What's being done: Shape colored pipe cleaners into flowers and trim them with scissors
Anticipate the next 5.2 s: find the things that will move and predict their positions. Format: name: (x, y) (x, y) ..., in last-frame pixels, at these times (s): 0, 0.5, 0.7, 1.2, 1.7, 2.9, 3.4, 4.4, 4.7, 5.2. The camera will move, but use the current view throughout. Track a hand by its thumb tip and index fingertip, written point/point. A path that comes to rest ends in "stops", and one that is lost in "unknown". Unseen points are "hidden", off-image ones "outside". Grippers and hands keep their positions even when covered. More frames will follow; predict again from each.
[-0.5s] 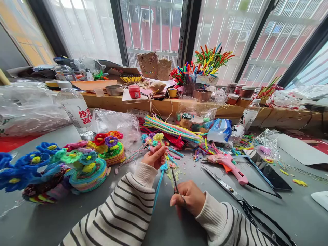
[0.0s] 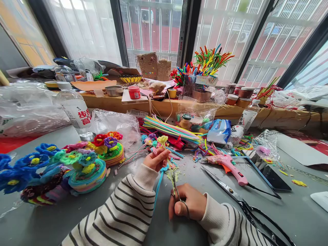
small metal scissors: (175, 190) (174, 188) (173, 189) (180, 183) (179, 187) (172, 194) (176, 187) (173, 192) (174, 188) (180, 184)
yellow and pink pipe cleaner flowers: (163, 147) (164, 147) (163, 146) (167, 149) (177, 164) (165, 148) (161, 150) (163, 150) (160, 148) (159, 148)
left hand: (170, 152)/(169, 153) (171, 153)/(168, 154) (170, 152)/(168, 153) (170, 154)/(169, 159) (178, 174)/(177, 178) (168, 152)/(168, 155) (167, 152)/(165, 156) (172, 154)/(170, 157) (169, 151)/(167, 155) (166, 149)/(165, 155)
right hand: (176, 207)/(169, 223) (172, 205)/(172, 224) (170, 203)/(175, 223) (176, 190)/(177, 218) (178, 196)/(174, 217) (166, 209)/(168, 220) (184, 200)/(172, 220) (172, 207)/(176, 224) (171, 198)/(179, 220) (186, 195)/(173, 215)

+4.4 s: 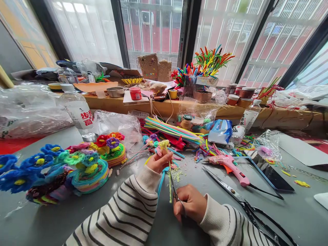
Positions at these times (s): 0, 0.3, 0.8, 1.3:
small metal scissors: (175, 192) (176, 188) (181, 184) (174, 190)
left hand: (173, 154)/(171, 157) (170, 151)/(168, 156) (167, 149)/(166, 155) (175, 155)/(172, 160)
right hand: (174, 207)/(178, 224) (173, 198)/(181, 220) (187, 195)/(175, 215) (174, 203)/(175, 221)

